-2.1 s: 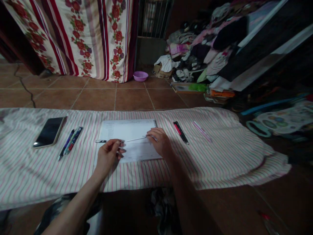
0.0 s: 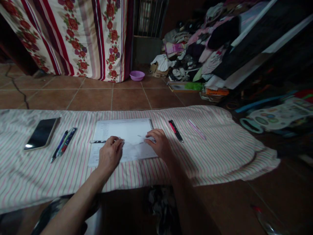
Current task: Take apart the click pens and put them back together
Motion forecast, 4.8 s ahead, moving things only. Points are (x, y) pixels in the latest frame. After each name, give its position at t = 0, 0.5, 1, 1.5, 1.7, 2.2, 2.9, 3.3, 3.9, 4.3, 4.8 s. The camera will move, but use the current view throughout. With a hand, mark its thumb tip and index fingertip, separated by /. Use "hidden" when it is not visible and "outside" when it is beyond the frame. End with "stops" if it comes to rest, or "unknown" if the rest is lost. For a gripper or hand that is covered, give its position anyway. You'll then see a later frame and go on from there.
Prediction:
black and white patterned pen barrel: (100, 142) (100, 142) (100, 142) (100, 142) (100, 142) (100, 142) (100, 142) (108, 142) (106, 137) (105, 142) (105, 144)
left hand: (123, 144)/(124, 141) (128, 151)/(128, 147) (126, 145)/(126, 144) (128, 144)/(127, 142) (128, 145)/(129, 143) (129, 146)/(128, 143) (117, 142)/(118, 140) (109, 143)/(112, 140) (109, 139)/(112, 135) (107, 144)/(108, 140) (108, 146)/(106, 142)
right hand: (145, 140)/(146, 138) (139, 149)/(139, 145) (144, 140)/(145, 137) (145, 141)/(144, 140) (145, 142)/(144, 138) stops

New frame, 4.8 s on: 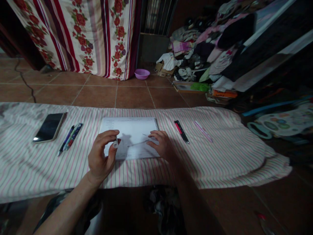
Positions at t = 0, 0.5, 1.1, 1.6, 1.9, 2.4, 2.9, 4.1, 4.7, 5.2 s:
black and white patterned pen barrel: (115, 142) (102, 132) (112, 133) (119, 141) (122, 138) (127, 139) (128, 141) (127, 141) (125, 142) (124, 142)
small clear pen tip: (145, 135) (145, 135) (145, 135) (145, 135) (145, 134) (134, 138) (131, 139) (145, 135) stops
left hand: (115, 144)/(114, 139) (107, 134)/(103, 129) (112, 134)/(110, 131) (121, 140)/(122, 136) (121, 141)/(123, 136) (123, 143)/(127, 138) (125, 144)/(128, 139) (123, 145)/(126, 142) (121, 145)/(124, 142) (120, 145)/(122, 143)
right hand: (147, 142)/(148, 138) (148, 140)/(149, 137) (150, 139)/(150, 136) (151, 134)/(149, 130) (148, 133)/(145, 129) (136, 139)/(134, 134) (132, 141)/(130, 139) (148, 134)/(145, 133) (150, 137)/(149, 135) (151, 136)/(149, 135)

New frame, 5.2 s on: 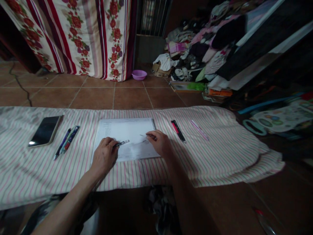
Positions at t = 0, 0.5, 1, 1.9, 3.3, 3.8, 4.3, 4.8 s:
right hand: (148, 137)/(146, 135) (142, 142)/(140, 138) (140, 144)/(137, 141) (143, 139)/(141, 139) (140, 144)/(137, 142) (140, 143)/(138, 141) (134, 141)/(133, 139) (127, 145)/(126, 141)

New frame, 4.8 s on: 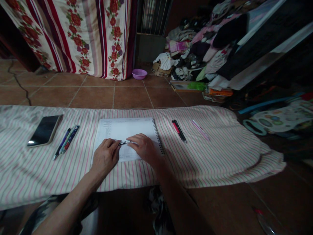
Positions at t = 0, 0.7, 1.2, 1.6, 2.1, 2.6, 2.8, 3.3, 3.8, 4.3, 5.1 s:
black and white patterned pen barrel: (122, 144) (116, 139) (108, 138) stops
thin white ink refill: hidden hidden hidden hidden (138, 142) (138, 142) (138, 141) (143, 134) (145, 130) (139, 130) (136, 130)
left hand: (120, 147)/(121, 141) (113, 140)/(109, 135) (106, 139)/(106, 137) stops
right hand: (128, 145)/(127, 141) (129, 137)/(126, 136) (120, 143)/(118, 141) (118, 144)/(115, 141) (136, 143)/(134, 141) (136, 144)/(134, 143) (137, 143)/(135, 143) (142, 133)/(140, 134) (145, 129)/(144, 126) (142, 130)/(139, 128) (138, 134)/(135, 127)

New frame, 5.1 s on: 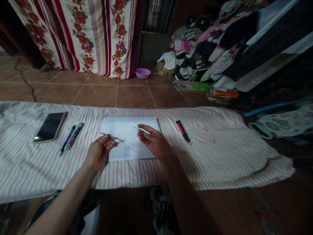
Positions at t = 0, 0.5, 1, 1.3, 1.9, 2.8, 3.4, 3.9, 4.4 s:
black and white patterned pen barrel: (112, 137) (112, 135) (113, 135) (113, 135) (113, 135) (113, 136) (114, 136) (115, 136) (121, 136)
thin white ink refill: (141, 129) (136, 134) (135, 134) (134, 135) (131, 135) (129, 135) (128, 135) (126, 136) hidden
left hand: (108, 137)/(110, 137) (108, 137)/(109, 134) (109, 138)/(110, 134) (110, 137)/(110, 134) (110, 137)/(111, 134) (111, 138)/(112, 135) (111, 138)/(111, 135) (112, 138)/(113, 134) (118, 140)/(119, 138)
right hand: (143, 133)/(140, 127) (137, 132)/(135, 138) (134, 134)/(130, 138) (132, 135)/(128, 137) (129, 137)/(131, 135) (129, 137)/(130, 135) (129, 137)/(131, 134) (127, 138)/(129, 134) (127, 138)/(127, 135)

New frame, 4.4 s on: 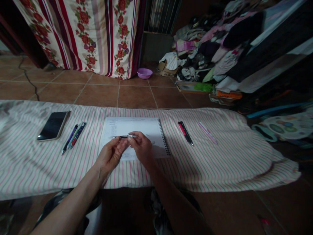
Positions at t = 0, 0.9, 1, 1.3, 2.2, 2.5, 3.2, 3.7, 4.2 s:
black and white patterned pen barrel: (123, 136) (127, 140) (127, 140) (127, 141) (125, 141) (125, 141) (128, 142) stops
small clear pen tip: hidden hidden hidden (148, 135) (149, 135) (148, 134) (147, 133) (143, 133) (140, 136)
left hand: (120, 140)/(121, 138) (130, 147)/(130, 140) (130, 147)/(130, 140) (129, 148)/(130, 141) (124, 144)/(123, 141) (123, 144)/(124, 141) (126, 145)/(127, 142) stops
right hand: (129, 138)/(129, 135) (134, 136)/(132, 133) (137, 134)/(136, 131) (152, 131)/(150, 129) (153, 135)/(150, 135) (150, 136)/(148, 135) (149, 134)/(147, 134) (145, 135)/(143, 134) (143, 136)/(141, 136)

